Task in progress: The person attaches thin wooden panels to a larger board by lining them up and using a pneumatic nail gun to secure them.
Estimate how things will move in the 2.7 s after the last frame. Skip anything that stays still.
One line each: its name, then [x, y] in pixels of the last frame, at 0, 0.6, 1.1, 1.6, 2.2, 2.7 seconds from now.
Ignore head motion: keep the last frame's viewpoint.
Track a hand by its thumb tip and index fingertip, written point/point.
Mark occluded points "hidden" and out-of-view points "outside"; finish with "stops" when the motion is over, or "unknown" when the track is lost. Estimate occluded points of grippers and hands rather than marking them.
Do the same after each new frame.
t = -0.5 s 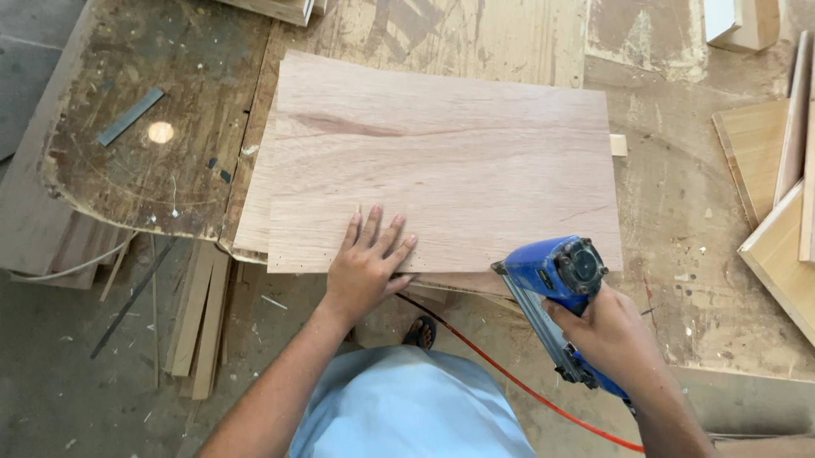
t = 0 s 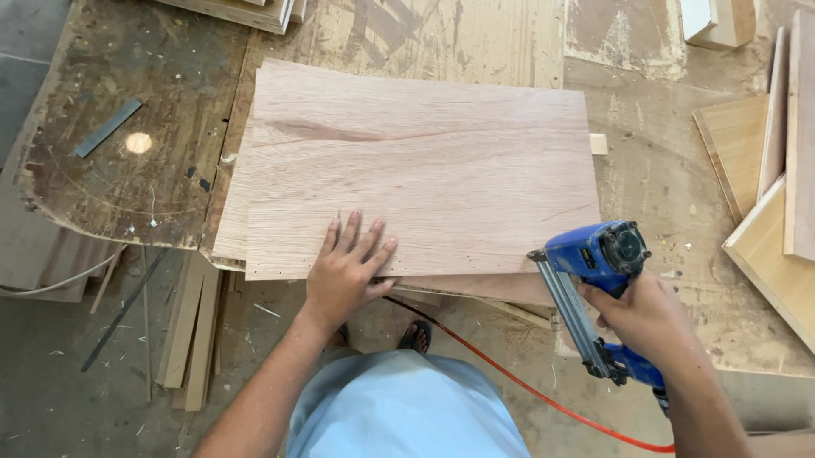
blue pneumatic nail gun: [596, 286] [610, 303] [664, 291] [653, 304] [687, 307] [682, 300]
left hand: [395, 282]/[396, 241] [395, 281]/[398, 241] [397, 281]/[399, 241] [397, 282]/[400, 241] [400, 282]/[401, 241] [369, 252]/[337, 210]
right hand: [581, 288]/[601, 312] [593, 305]/[610, 332] [648, 291]/[657, 303] [635, 302]/[650, 336] [674, 303]/[682, 312] [702, 282]/[692, 298]

